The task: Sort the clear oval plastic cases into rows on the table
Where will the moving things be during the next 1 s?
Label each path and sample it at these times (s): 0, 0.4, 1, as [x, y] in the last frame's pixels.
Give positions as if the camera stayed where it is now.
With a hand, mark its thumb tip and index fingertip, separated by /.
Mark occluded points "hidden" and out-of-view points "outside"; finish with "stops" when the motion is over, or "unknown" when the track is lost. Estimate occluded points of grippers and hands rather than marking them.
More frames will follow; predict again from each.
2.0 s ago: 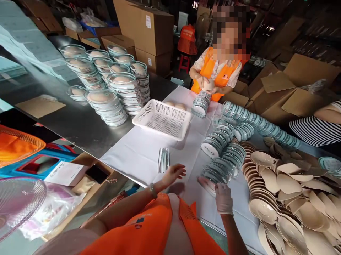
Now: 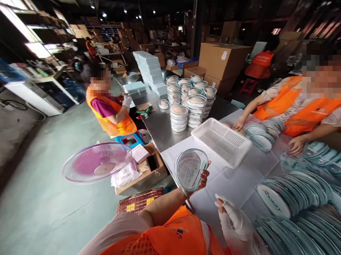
stack of clear oval plastic cases: [191, 170] [219, 182] [254, 196]
right hand: [220, 210]/[216, 199] [221, 196]/[225, 187] [263, 204]/[262, 201]

